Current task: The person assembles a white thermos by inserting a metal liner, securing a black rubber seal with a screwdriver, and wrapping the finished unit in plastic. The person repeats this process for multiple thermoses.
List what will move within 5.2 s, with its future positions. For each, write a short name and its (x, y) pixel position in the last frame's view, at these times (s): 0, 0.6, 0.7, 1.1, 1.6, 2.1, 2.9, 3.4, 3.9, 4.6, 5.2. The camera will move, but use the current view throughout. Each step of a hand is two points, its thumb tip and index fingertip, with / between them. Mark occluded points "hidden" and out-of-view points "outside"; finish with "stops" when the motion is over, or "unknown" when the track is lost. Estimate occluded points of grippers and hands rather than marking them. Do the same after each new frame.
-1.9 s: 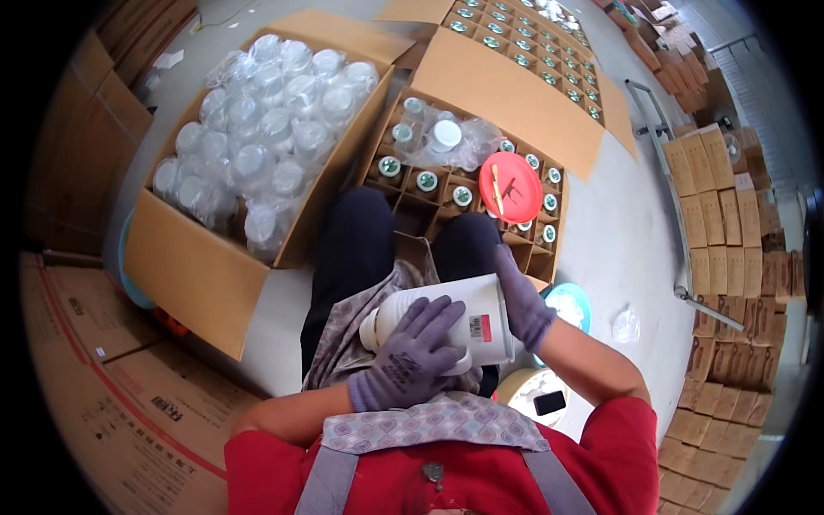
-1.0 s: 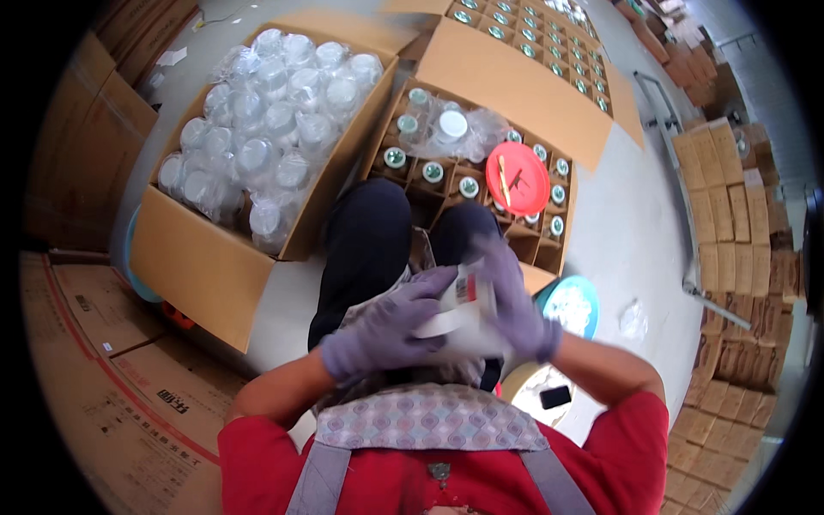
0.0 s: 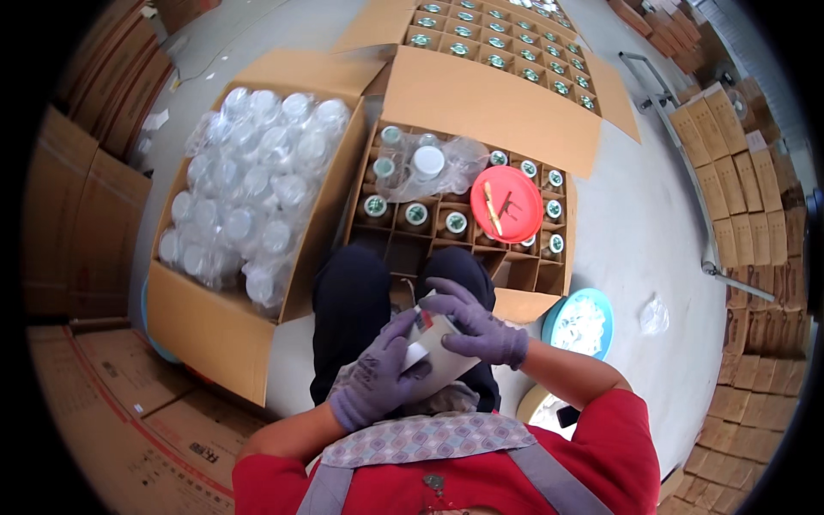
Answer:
white thermos with handle: (431, 354) (437, 284) (444, 290) (431, 372) (430, 424) (435, 394) (340, 238) (399, 250) (491, 320) (414, 308) (387, 300)
black pronged wrench: (509, 206) (511, 211) (528, 228) (535, 342) (498, 437) (488, 376) (509, 211) stops
white thermos stopper: hidden hidden hidden hidden hidden hidden hidden hidden hidden (520, 368) (488, 342)
left hand: (427, 367)/(416, 345) (411, 302)/(406, 294) (411, 302)/(406, 294) (406, 340)/(416, 326) (420, 398)/(442, 376) (416, 409)/(411, 382) (295, 268)/(309, 253) (379, 308)/(366, 270) (469, 358)/(456, 321) (371, 341)/(389, 317) (342, 337)/(371, 314)
right hand: (446, 339)/(425, 302) (511, 214)/(520, 210) (528, 217)/(534, 215) (541, 339)/(529, 328) (509, 434)/(491, 443) (502, 367)/(491, 361) (432, 173)/(432, 156) (528, 405)/(535, 404) (534, 423)/(532, 437) (508, 381)/(536, 352) (490, 381)/(490, 310)

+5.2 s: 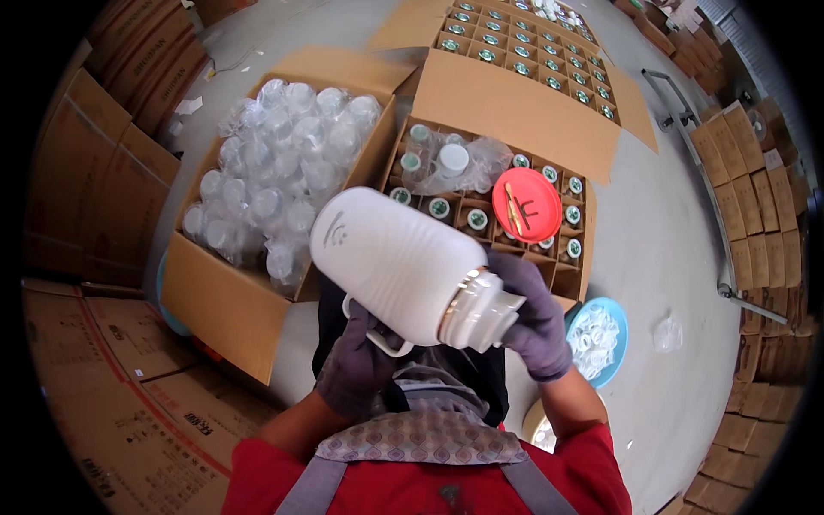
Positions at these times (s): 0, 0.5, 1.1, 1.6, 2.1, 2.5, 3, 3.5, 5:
white thermos with handle: (406, 268) (310, 215) (349, 209) (361, 257) (429, 309) (443, 294) (443, 294) (440, 338) (251, 232)
white thermos stopper: (502, 315) (381, 208) hidden hidden hidden hidden hidden hidden hidden
pale grey thermos cup lid: (452, 160) (457, 152) (423, 192) (469, 279) (416, 238) (434, 213) (434, 213) (436, 259) (241, 189)
clear plastic bag: (479, 164) (479, 164) (479, 164) (479, 164) (479, 164) (463, 167) (466, 174) (442, 304) (244, 213)
left hand: (357, 300)/(388, 282) (283, 254)/(302, 235) (315, 243)/(336, 230) (359, 314)/(360, 288) (378, 328)/(378, 323) (371, 279)/(382, 263) (406, 200)/(403, 192) (360, 420)/(378, 393) (177, 307)/(173, 296)
right hand: (503, 338)/(504, 268) (456, 174)/(450, 146) (432, 222)/(442, 142) (446, 322)/(488, 240) (429, 190)/(427, 199) (432, 165)/(446, 165) (487, 232)/(485, 226) (487, 409)/(478, 399) (273, 229)/(278, 220)

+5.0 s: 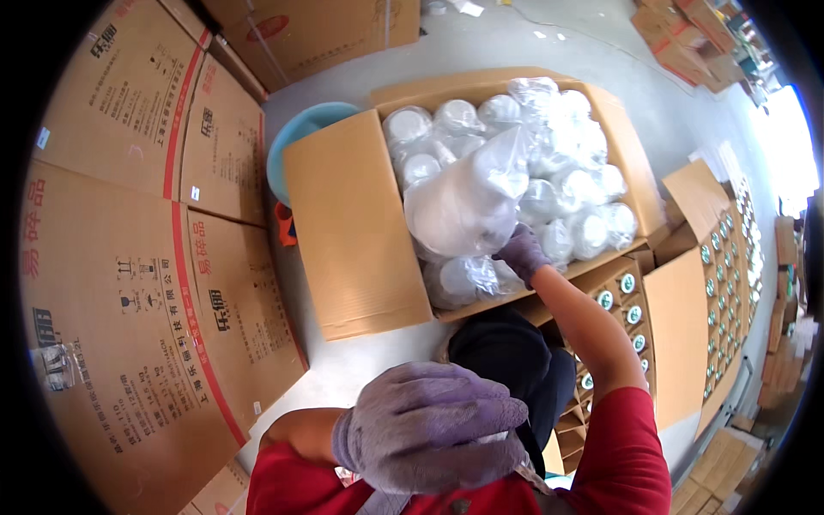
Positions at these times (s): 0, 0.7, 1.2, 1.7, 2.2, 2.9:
white thermos with handle: (457, 212) (439, 235) (438, 229) stops
pale grey thermos cup lid: (496, 174) (442, 223) stops
clear plastic bag: (474, 193) (443, 236) (441, 232) stops
white thermos with handle: (492, 211) (492, 211) (492, 211) (499, 207) (636, 328) (562, 447)
clear plastic bag: (489, 214) (489, 214) (489, 214) (497, 206) (653, 330) (663, 402)
left hand: (500, 455)/(505, 440) (458, 226)/(464, 182) (441, 236)/(448, 213) (426, 271)/(418, 243) (439, 290)/(412, 249) (600, 391)/(600, 386)
right hand: (487, 245)/(494, 237) (417, 247)/(421, 248) (472, 250)/(474, 246) (469, 222)/(474, 228) (645, 388)/(647, 359) (701, 405)/(709, 393)

